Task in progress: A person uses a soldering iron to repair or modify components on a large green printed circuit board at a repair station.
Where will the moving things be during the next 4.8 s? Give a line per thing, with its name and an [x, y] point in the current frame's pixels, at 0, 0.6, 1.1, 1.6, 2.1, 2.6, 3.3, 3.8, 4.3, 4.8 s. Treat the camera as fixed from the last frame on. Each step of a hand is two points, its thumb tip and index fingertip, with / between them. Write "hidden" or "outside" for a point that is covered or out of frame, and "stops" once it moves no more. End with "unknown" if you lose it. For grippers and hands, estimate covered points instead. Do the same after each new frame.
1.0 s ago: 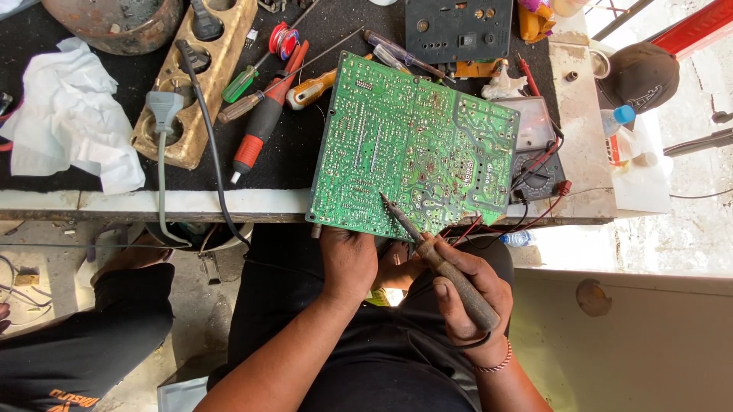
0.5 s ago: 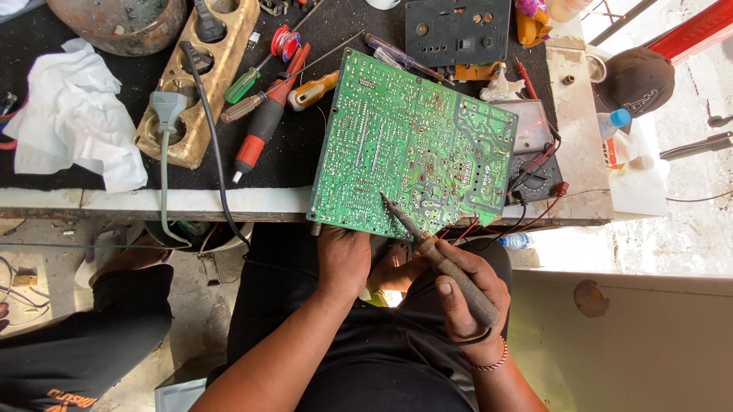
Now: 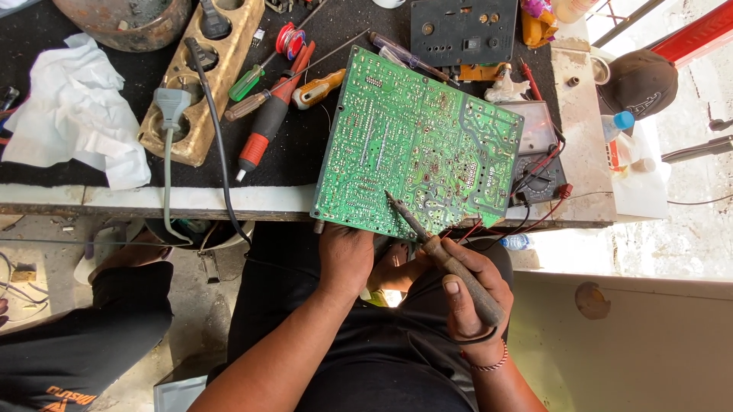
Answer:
wooden-handled soldering iron: [442, 256] [442, 259] [440, 261] [440, 259] [441, 261] [447, 255] [446, 255] [446, 255] [448, 255] [459, 237]
right hand: [449, 280]/[451, 245] [444, 279]/[447, 246] [443, 282]/[445, 247] [442, 282]/[444, 248] [444, 282]/[445, 249] [461, 277]/[452, 243] [455, 275]/[452, 242] [454, 274]/[452, 240] [458, 276]/[453, 242] [420, 277]/[448, 247]

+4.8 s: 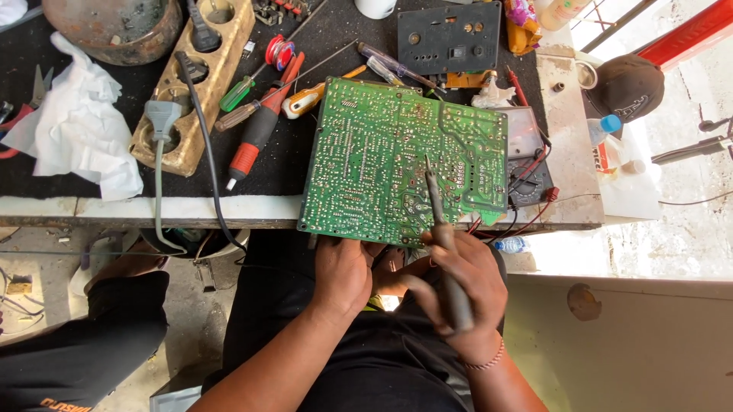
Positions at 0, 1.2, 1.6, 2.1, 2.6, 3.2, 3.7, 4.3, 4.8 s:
wooden-handled soldering iron: [444, 241] [443, 221] [453, 219] [446, 242] [448, 244] [455, 250] stops
small black electronic component: hidden hidden [351, 275] [383, 269] [393, 274] stops
left hand: [353, 215]/[356, 197] [337, 276]/[347, 264] [345, 284]/[353, 269] [374, 274]/[383, 263] [387, 283]/[392, 264] [386, 282]/[390, 267] [382, 280]/[390, 264] [385, 286]/[392, 268] [387, 288]/[396, 270]
right hand: [407, 281]/[434, 251] [407, 243]/[430, 224] [425, 254]/[441, 234] [404, 282]/[426, 281] [407, 282]/[431, 282] [427, 282]/[447, 285] [413, 287]/[443, 283] stops

